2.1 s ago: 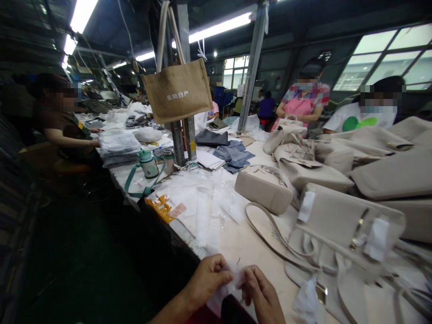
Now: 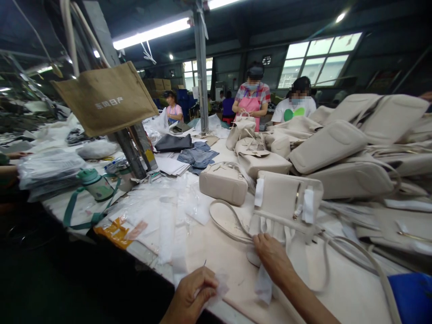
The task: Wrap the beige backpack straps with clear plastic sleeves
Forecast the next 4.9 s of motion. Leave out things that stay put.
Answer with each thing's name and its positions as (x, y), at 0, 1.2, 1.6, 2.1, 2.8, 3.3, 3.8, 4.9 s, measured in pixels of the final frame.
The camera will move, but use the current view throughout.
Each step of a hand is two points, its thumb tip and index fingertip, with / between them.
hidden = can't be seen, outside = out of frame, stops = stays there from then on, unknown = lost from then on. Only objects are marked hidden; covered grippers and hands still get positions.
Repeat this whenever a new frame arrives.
clear plastic sleeve: (216, 290) (221, 291) (221, 290) (226, 286) (233, 278) (227, 244) (222, 249) (211, 259)
beige backpack strap: (226, 229) (242, 241) (250, 235) (234, 235) (238, 236) (240, 220) stops
left hand: (215, 291)/(218, 297) (219, 289)/(221, 290) (226, 281)/(223, 282) (231, 283)/(225, 269) (240, 274)/(234, 279) (233, 245)/(230, 247) (224, 241)/(223, 242) (245, 282)/(246, 285)
right hand: (261, 247)/(255, 247) (243, 269)/(237, 270) (245, 269)/(240, 268) (248, 258)/(238, 255) (247, 274)/(238, 269) (256, 248)/(253, 249) (342, 271)/(324, 263) (258, 294)/(257, 294)

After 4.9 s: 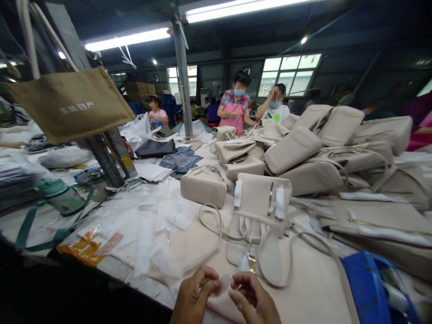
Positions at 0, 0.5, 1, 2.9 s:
clear plastic sleeve: (221, 284) (222, 292) (211, 287) (200, 302)
beige backpack strap: (331, 252) (330, 253) (305, 256) (261, 271)
left hand: (217, 280)/(219, 284) (216, 286)/(219, 292) (205, 283)/(209, 291) (197, 290)/(199, 296)
right hand: (229, 290)/(230, 291) (339, 279)/(334, 263) (301, 262)/(302, 270) (252, 267)/(248, 269)

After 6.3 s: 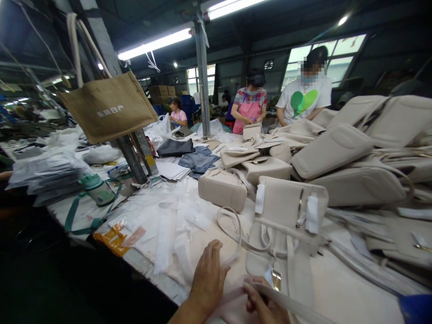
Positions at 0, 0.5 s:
clear plastic sleeve: (203, 270) (224, 292)
clear plastic sleeve: (229, 297) (222, 305)
beige backpack strap: (238, 223) (232, 235)
beige backpack strap: (280, 299) (278, 285)
left hand: (225, 269)/(228, 254) (225, 279)/(229, 291)
right hand: (245, 281)/(244, 285) (237, 277)/(237, 268)

